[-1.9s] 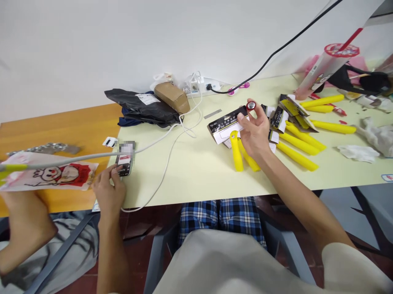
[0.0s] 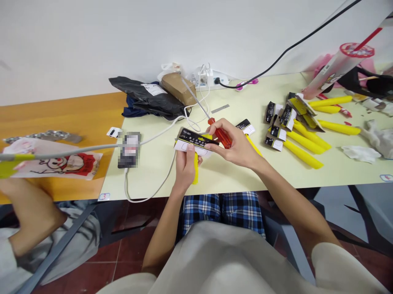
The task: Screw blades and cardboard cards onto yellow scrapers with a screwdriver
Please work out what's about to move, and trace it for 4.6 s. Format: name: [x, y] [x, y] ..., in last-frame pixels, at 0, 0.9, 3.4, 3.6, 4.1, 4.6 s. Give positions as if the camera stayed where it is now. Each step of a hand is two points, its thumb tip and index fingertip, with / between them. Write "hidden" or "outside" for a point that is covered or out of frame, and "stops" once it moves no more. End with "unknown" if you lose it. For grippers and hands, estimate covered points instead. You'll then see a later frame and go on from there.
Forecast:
red-handled screwdriver: [211, 120] [254, 90] [250, 106] [238, 104] [214, 129] [215, 127]
yellow scraper with black-and-white card: [195, 153] [226, 115] [242, 117] [217, 132] [210, 159] [210, 161]
left hand: [192, 144]/[196, 144] [122, 168]/[123, 165] [113, 170]/[114, 166] [122, 168]/[123, 162] [123, 169]/[122, 162] [119, 171]/[118, 164]
right hand: [205, 149]/[212, 136] [242, 109]/[253, 103] [246, 112]/[246, 107] [231, 123]/[239, 114] [213, 145]/[215, 140] [216, 140]/[215, 137]

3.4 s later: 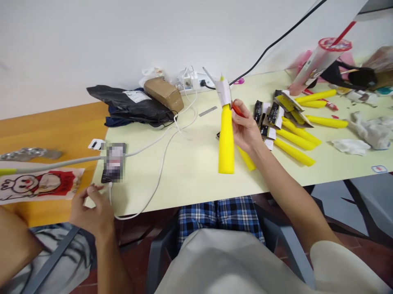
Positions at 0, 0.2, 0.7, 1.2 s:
red-handled screwdriver: [233, 107] [220, 106] [200, 133] [202, 130]
yellow scraper with black-and-white card: [226, 118] [201, 137] [199, 165] [199, 167]
left hand: [93, 187]/[95, 182] [104, 183]/[106, 176] [104, 184]/[105, 176] [100, 187]/[100, 178]
right hand: [228, 113]/[229, 108] [214, 126]/[223, 116] [200, 150]/[202, 144] [203, 144]/[202, 141]

